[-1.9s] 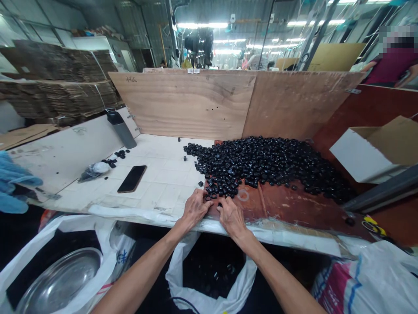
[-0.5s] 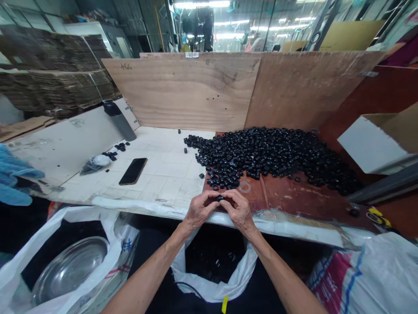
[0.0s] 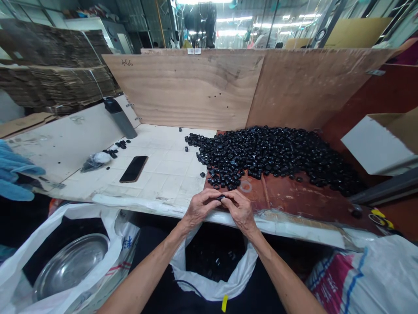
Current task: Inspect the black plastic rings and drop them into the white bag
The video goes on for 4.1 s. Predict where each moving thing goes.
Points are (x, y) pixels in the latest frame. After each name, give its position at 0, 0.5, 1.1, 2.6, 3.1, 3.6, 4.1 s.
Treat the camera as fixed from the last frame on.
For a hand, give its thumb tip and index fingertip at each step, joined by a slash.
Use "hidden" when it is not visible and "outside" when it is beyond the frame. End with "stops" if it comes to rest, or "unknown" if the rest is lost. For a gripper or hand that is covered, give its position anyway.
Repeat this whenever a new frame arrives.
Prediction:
bunch of black plastic rings: (221, 198) (220, 198) (219, 200) (216, 199) (216, 201) (219, 202) (218, 213)
left hand: (221, 203)/(222, 197) (218, 202)/(220, 196) (219, 203)/(221, 198) (215, 201)/(218, 197) (216, 204)/(218, 199) (216, 205)/(219, 200) (214, 216)/(220, 210)
right hand: (225, 199)/(222, 198) (225, 201)/(221, 198) (224, 198)/(222, 205) (222, 202)/(222, 205) (222, 201)/(220, 204) (223, 207)/(220, 202) (222, 210)/(223, 213)

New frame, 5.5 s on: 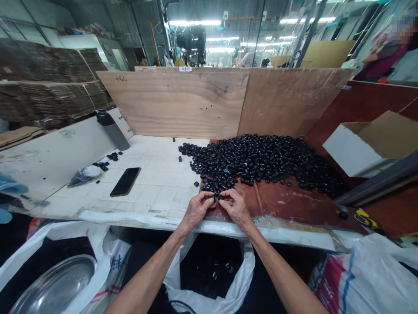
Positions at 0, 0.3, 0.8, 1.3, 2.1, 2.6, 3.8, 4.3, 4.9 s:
bunch of black plastic rings: (217, 196) (216, 198) (217, 199) (217, 200) (215, 201) (216, 202) (213, 207) hidden hidden
left hand: (215, 199)/(216, 195) (216, 202)/(216, 197) (216, 204)/(217, 197) (216, 204)/(216, 199) (217, 205)/(218, 199) (217, 206)/(219, 200) (212, 210)/(216, 205) (214, 200)/(218, 191) (216, 200)/(218, 197)
right hand: (222, 200)/(220, 196) (221, 201)/(219, 194) (221, 201)/(218, 196) (222, 202)/(220, 196) (219, 200)/(220, 206) (221, 200)/(218, 205) (215, 208)/(217, 210) (229, 196)/(227, 191) (227, 197)/(224, 195)

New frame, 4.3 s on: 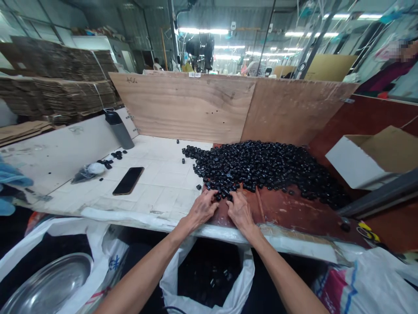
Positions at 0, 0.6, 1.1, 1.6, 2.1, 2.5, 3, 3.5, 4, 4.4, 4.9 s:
bunch of black plastic rings: hidden (229, 201) (225, 204) (227, 203) (222, 209) (218, 200) (218, 205) (217, 205) (216, 206) (217, 205) (213, 220)
left hand: (216, 204)/(220, 195) (218, 205)/(220, 201) (206, 198)/(210, 194) (211, 206)/(215, 200) (208, 199)/(214, 192) (215, 207)/(214, 199) (218, 210)/(218, 202) (217, 209)/(218, 203) (217, 209)/(217, 203) (216, 209)/(217, 203) (212, 225)/(214, 218)
right hand: (231, 200)/(229, 195) (229, 202)/(227, 200) (223, 206)/(220, 203) (225, 204)/(225, 200) (221, 212)/(216, 204) (226, 205)/(222, 199) (222, 207)/(219, 203) (221, 209)/(219, 205) (218, 210)/(221, 214) (221, 208)/(220, 209) (218, 222)/(216, 222)

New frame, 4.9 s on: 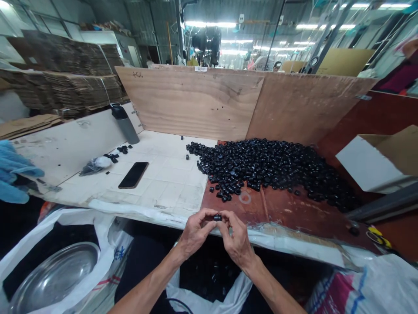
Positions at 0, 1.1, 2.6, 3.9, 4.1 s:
bunch of black plastic rings: (216, 217) (218, 227) hidden hidden hidden
left hand: (216, 222)/(218, 216) (218, 234)/(219, 226) (217, 203)/(220, 198) (219, 206)/(220, 200) (220, 207)/(221, 201)
right hand: (221, 220)/(219, 220) (222, 230)/(221, 233) (226, 201)/(224, 199) stops

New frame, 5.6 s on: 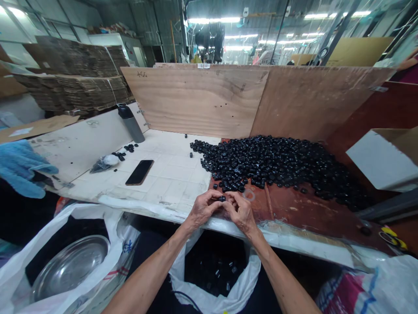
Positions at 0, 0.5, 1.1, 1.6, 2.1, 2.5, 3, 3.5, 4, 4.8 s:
bunch of black plastic rings: (222, 199) (221, 200) (218, 220) (219, 221) hidden hidden hidden hidden hidden hidden
bunch of black plastic rings: hidden hidden hidden hidden hidden hidden hidden (231, 195) (230, 194) (227, 203)
left hand: (222, 203)/(222, 198) (223, 206)/(224, 200) (218, 224)/(220, 218) (220, 227)/(221, 220) (211, 240)/(221, 236) (213, 192)/(216, 185) (214, 193)/(216, 190) (214, 170)/(209, 163) (217, 168)/(214, 163) (222, 205)/(231, 199)
right hand: (225, 201)/(227, 208) (227, 202)/(225, 202) (223, 221)/(223, 225) (225, 224)/(221, 225) (218, 228)/(221, 241) (225, 196)/(222, 190) (225, 193)/(221, 191) (231, 195)/(227, 193) (230, 194)/(226, 193) (230, 209)/(230, 206)

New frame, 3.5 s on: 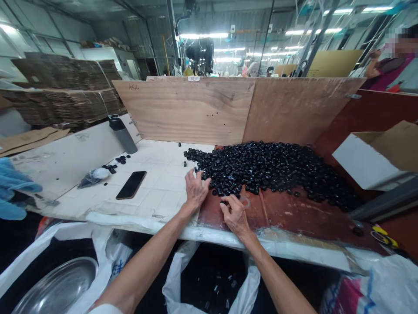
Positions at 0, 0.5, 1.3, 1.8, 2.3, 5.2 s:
bunch of black plastic rings: (225, 203) (225, 203) (222, 212) (224, 212) (224, 212) (215, 212)
left hand: (208, 179)/(203, 172) (211, 177)/(208, 171) (217, 214)/(226, 208) (217, 214)/(220, 209) (217, 216)/(218, 209) (217, 219)/(218, 212)
right hand: (226, 203)/(222, 202) (225, 203)/(221, 202) (226, 219)/(225, 215) (231, 214)/(229, 211) (231, 216)/(231, 213) unknown

